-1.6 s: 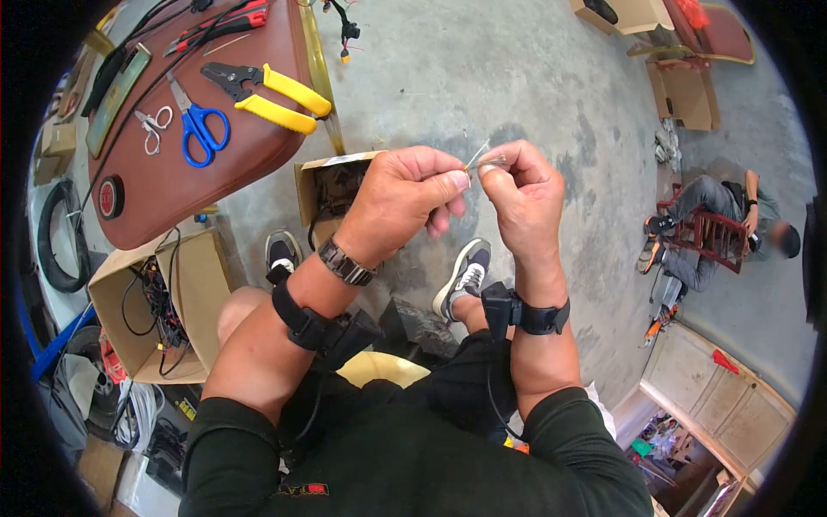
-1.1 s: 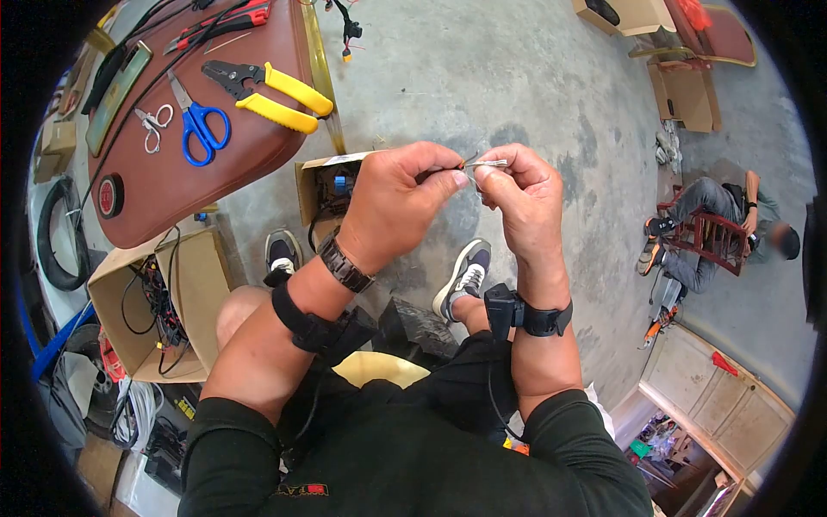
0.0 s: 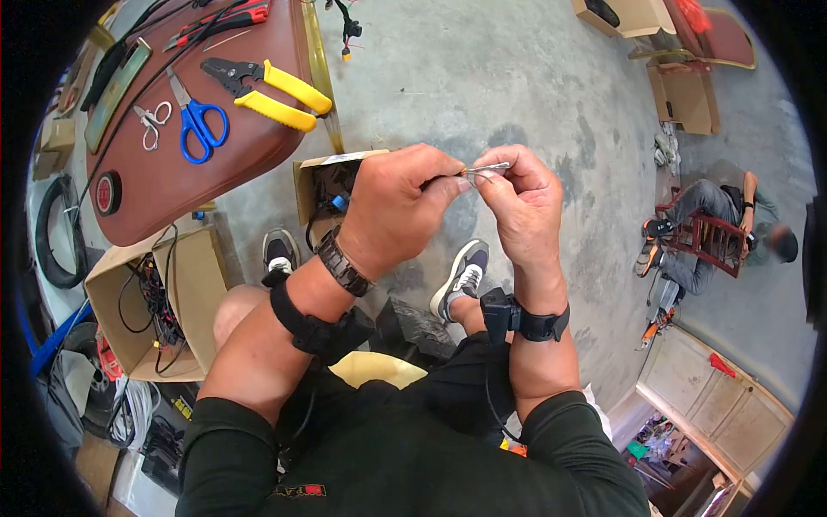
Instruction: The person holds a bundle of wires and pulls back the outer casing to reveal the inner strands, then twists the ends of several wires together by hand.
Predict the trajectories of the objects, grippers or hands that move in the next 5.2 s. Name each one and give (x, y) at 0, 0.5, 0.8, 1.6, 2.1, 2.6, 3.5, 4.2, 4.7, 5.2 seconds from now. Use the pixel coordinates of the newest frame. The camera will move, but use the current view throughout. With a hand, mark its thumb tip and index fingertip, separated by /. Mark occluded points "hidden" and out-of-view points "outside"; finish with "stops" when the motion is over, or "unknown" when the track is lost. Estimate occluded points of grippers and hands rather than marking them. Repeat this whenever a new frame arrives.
black cable with exposed inner wires: (463, 172) (463, 173) (462, 174) (459, 176) (458, 175) (455, 178) (454, 194) (450, 207) (442, 220) (439, 218)
left hand: (459, 184)/(455, 174) (458, 184)/(453, 175) (458, 187)/(455, 178) (456, 183)/(449, 175) (453, 185)/(448, 175) (453, 186)/(448, 178) (446, 198)/(441, 190) (443, 212)/(439, 204) (427, 220)/(432, 216) (427, 227)/(435, 215)
right hand: (480, 172)/(477, 165) (478, 171)/(476, 165) (479, 174)/(477, 169) (488, 167)/(481, 171) (483, 171)/(478, 172) (481, 177)/(479, 165) (484, 190)/(476, 175) (480, 206)/(463, 180) (465, 227)/(445, 199) (461, 224)/(442, 182)

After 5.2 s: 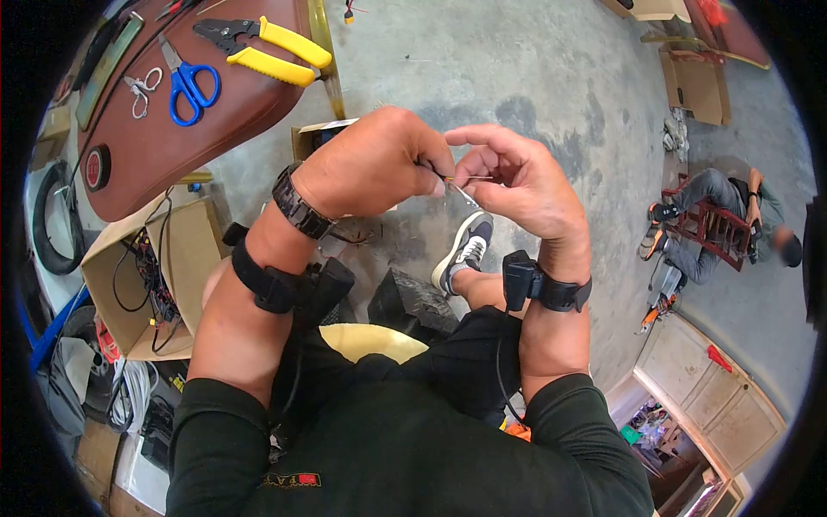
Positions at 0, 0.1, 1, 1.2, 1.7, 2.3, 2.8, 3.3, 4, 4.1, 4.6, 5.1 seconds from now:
black cable with exposed inner wires: (447, 180) (447, 175) (466, 141) (466, 146) (446, 106) (468, 116) (472, 125) (458, 114) (473, 124) (473, 125) (474, 130) (471, 123)
left hand: (434, 190)/(443, 177) (438, 188)/(448, 176) (459, 147)/(465, 147) (461, 150)/(463, 154) (442, 112)/(445, 115) (460, 125)/(465, 120) (466, 134)/(465, 139) (455, 127)/(455, 122) (468, 138)/(464, 128) (469, 139)/(464, 128) (471, 144)/(465, 133) (468, 136)/(463, 126)
right hand: (471, 187)/(451, 142) (475, 186)/(456, 135) (489, 152)/(487, 94) (495, 154)/(490, 99) (509, 138)/(503, 121) (485, 125)/(475, 117) (496, 122)/(487, 117) (539, 114)/(529, 108) (494, 127)/(492, 120) stops

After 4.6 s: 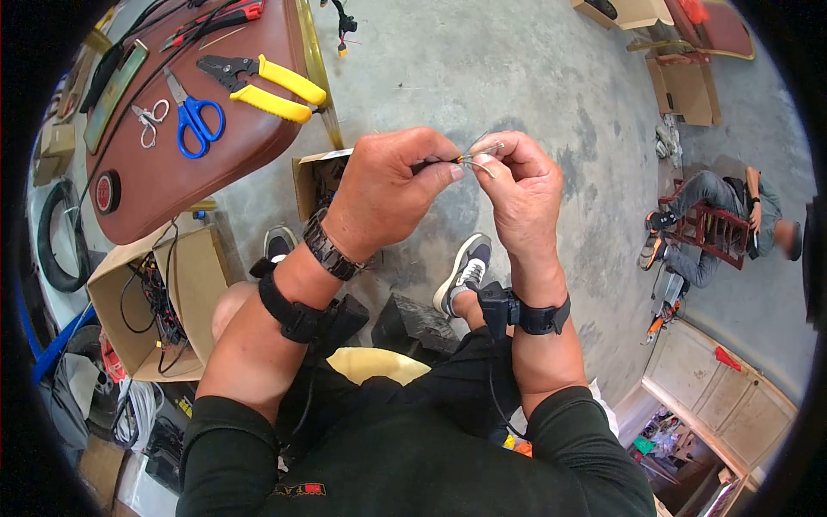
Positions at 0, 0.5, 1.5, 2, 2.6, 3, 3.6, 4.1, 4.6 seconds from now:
black cable with exposed inner wires: (459, 159) (456, 152) (455, 161) (457, 154) (449, 142) (447, 139) (425, 127) (442, 172) (451, 203)
left hand: (457, 172)/(450, 162) (454, 165)/(448, 156) (456, 171)/(447, 163) (455, 170)/(454, 159) (448, 153)/(448, 145) (446, 152)/(446, 146) (427, 135)/(428, 129) (438, 183)/(444, 178) (445, 214)/(448, 202)
right hand: (478, 157)/(475, 150) (478, 153)/(475, 147) (482, 160)/(480, 158) (483, 162)/(483, 161) (476, 168)/(472, 165) (492, 153)/(479, 145) (453, 171)/(455, 179) (471, 176)/(467, 168) (470, 204)/(466, 197)

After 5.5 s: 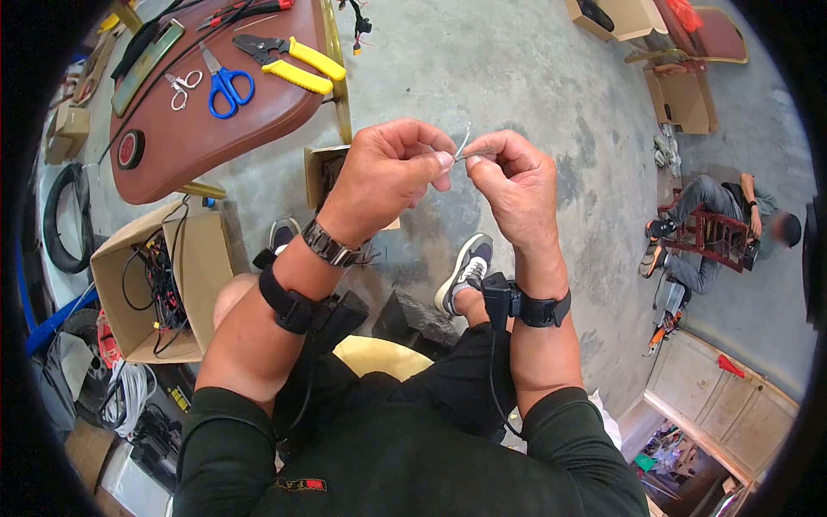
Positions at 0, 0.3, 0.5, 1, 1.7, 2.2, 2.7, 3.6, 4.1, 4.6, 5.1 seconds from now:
black cable with exposed inner wires: (455, 158) (456, 157) (457, 156) (453, 153) (452, 154) (459, 173) (458, 174) (447, 147) (455, 138) (459, 121) (454, 111)
left hand: (448, 158)/(455, 153) (449, 160)/(455, 156) (449, 161)/(456, 161) (447, 159)/(453, 163) (448, 162)/(452, 164) (452, 180)/(459, 177) (452, 182)/(457, 174) (444, 154)/(444, 155) (453, 147)/(452, 142) (455, 128)/(449, 124) (446, 118)/(442, 111)
right hand: (474, 160)/(469, 155) (477, 160)/(472, 155) (478, 155)/(473, 151) (465, 157)/(461, 154) (488, 152)/(482, 146) (494, 164)/(489, 159) (498, 167)/(491, 163) (469, 158)/(463, 153) (472, 140)/(469, 141) (476, 119)/(474, 122) (471, 107)/(470, 108)

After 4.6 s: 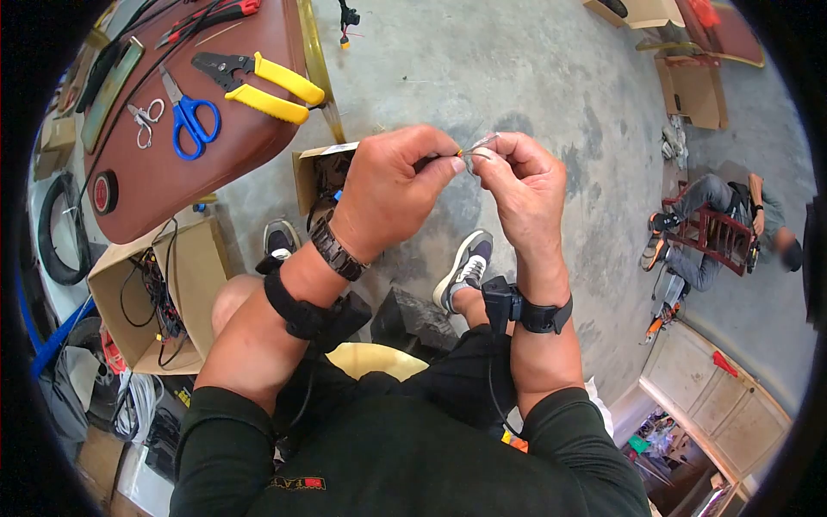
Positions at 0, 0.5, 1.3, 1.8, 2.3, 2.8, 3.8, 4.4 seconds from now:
black cable with exposed inner wires: (460, 154) (454, 139) (459, 170) (461, 189) (461, 201) (466, 204) (467, 198) (464, 198)
left hand: (455, 163)/(448, 159) (445, 148)/(441, 140) (456, 182)/(449, 172) (459, 203)/(453, 190) (459, 212)/(452, 204) (460, 219)/(456, 207) (462, 213)/(461, 200) (461, 210)/(457, 201)
right hand: (480, 151)/(478, 154) (475, 134)/(473, 134) (485, 162)/(482, 163) (485, 184)/(484, 183) (486, 197)/(484, 190) (492, 201)/(491, 197) (491, 199)/(492, 196) (487, 192)/(486, 189)

